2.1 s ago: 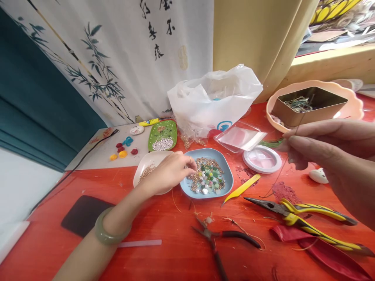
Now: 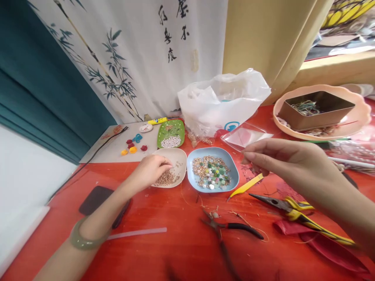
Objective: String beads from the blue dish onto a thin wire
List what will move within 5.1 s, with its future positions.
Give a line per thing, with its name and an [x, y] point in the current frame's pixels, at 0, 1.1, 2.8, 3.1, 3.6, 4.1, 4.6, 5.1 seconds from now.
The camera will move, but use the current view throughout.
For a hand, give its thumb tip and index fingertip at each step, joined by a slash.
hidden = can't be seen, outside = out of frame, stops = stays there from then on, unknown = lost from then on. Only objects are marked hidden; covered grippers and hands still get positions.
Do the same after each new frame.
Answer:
thin wire: [244, 156] [265, 126] [282, 168] [237, 167] [219, 170] [220, 172] [223, 161] [218, 171]
left hand: [171, 166]/[172, 170] [202, 167]/[202, 166] [242, 205]/[242, 203] [229, 180]/[225, 174] [219, 173]/[216, 165] [218, 176]/[218, 172] [212, 166]/[211, 165] [211, 168]/[211, 166]
right hand: [244, 154]/[243, 161] [269, 116]/[267, 122] unknown

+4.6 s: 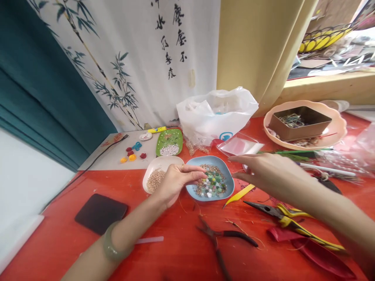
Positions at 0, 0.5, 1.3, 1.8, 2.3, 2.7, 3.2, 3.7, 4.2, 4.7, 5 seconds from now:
thin wire: [218, 169] [213, 178] [226, 179] [221, 177] [219, 176] [214, 177] [211, 179] [208, 183] stops
left hand: [207, 174]/[207, 172] [207, 176]/[207, 174] [204, 184]/[209, 183] [206, 188]/[211, 190] [181, 162]/[187, 163] [166, 174]/[168, 175] [168, 171]/[168, 173] [200, 175]/[196, 171] [202, 176]/[200, 174] [201, 176]/[199, 171] [202, 178]/[199, 175]
right hand: [236, 172]/[229, 162] [223, 183]/[217, 174] [233, 175]/[232, 179] [227, 175]/[228, 180] [220, 173]/[224, 179] [213, 176]/[219, 184] [211, 178]/[216, 187] [216, 185]/[218, 197] [216, 189]/[220, 201] [216, 190]/[220, 202] [212, 188]/[216, 199]

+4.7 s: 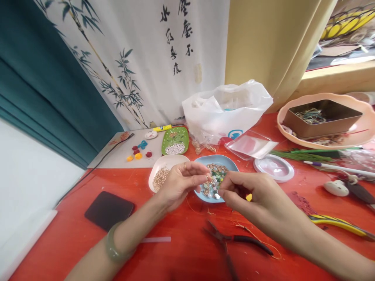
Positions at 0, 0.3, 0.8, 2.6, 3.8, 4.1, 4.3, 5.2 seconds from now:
thin wire: [216, 187] [215, 186] [209, 182] [254, 143] [230, 153] [218, 156] [219, 153] [225, 159]
left hand: [210, 177]/[207, 172] [211, 179]/[208, 176] [208, 173]/[203, 171] [238, 150]/[234, 150] [222, 156]/[218, 156] [203, 143]/[202, 140] [201, 140]/[200, 139] [215, 148]/[210, 146]
right hand: [227, 192]/[232, 207] [222, 190]/[227, 203] [213, 187]/[213, 195] [304, 131]/[277, 131] [253, 143]/[248, 143] [230, 164]/[221, 167] [228, 165]/[225, 165] [235, 163]/[236, 173]

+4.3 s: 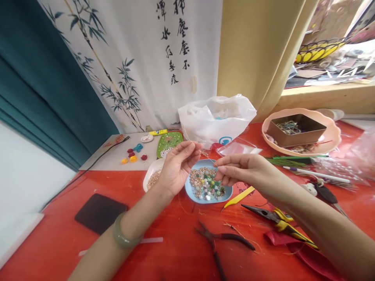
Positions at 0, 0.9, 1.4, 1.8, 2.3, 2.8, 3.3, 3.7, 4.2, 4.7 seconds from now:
thin wire: [209, 157] [214, 162] [217, 166] [217, 167] [228, 172] [232, 162] [232, 160] [256, 140] [241, 147] [225, 156]
left hand: [194, 145]/[193, 143] [206, 152]/[202, 150] [217, 164]/[213, 160] [219, 165]/[215, 163] [233, 181]/[230, 181] [226, 175]/[227, 173] [228, 171]/[227, 175] [215, 213]/[215, 218] [203, 186]/[206, 189] [201, 180]/[206, 185]
right hand: [216, 167]/[214, 168] [222, 166]/[223, 174] [218, 167]/[218, 175] [220, 164]/[220, 174] [226, 160]/[230, 169] [240, 142]/[240, 150] [238, 143]/[236, 150] [269, 122]/[269, 126] [243, 140]/[243, 145] [227, 155]/[225, 157]

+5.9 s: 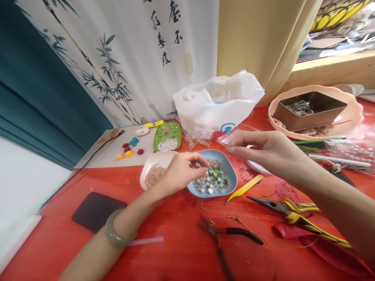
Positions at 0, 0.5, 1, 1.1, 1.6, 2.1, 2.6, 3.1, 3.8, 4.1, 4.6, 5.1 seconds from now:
thin wire: [224, 151] [213, 162] [213, 163] [213, 163] [212, 164] [209, 168] [209, 168] [210, 169] [261, 160] [255, 151] [208, 169] [210, 168]
left hand: [207, 169]/[209, 169] [206, 162]/[204, 159] [205, 163]/[203, 159] [205, 163]/[202, 159] [206, 164]/[202, 160] [210, 168]/[206, 164] [211, 169]/[208, 168] [215, 175]/[213, 172] [223, 198]/[219, 195] [217, 181]/[213, 179] [208, 165]/[202, 164] [207, 165]/[204, 162]
right hand: [225, 148]/[225, 153] [221, 162]/[218, 165] [226, 166]/[223, 172] [226, 166]/[224, 174] [226, 166]/[225, 174] [211, 170]/[212, 174] [210, 167]/[207, 165] [210, 168]/[209, 170] [339, 82]/[346, 90] [327, 83]/[329, 80] [207, 172]/[206, 177] [215, 172]/[214, 182]

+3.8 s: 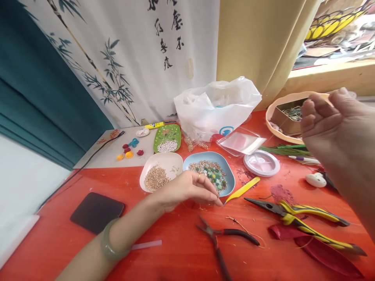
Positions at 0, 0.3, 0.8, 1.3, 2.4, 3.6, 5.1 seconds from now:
thin wire: [258, 162] [252, 154] [207, 170] [208, 170] [216, 163] [233, 142] [215, 163]
left hand: [220, 199]/[217, 196] [215, 183]/[211, 180] [207, 167]/[201, 166] [205, 167]/[203, 164] [211, 172]/[211, 173] [186, 172]/[189, 174] [178, 165]/[177, 166]
right hand: [329, 91]/[335, 98] [319, 92]/[321, 89] [206, 174]/[205, 178] [213, 173]/[212, 183] [216, 158]/[220, 174] [237, 139]/[235, 144] [218, 163]/[219, 168]

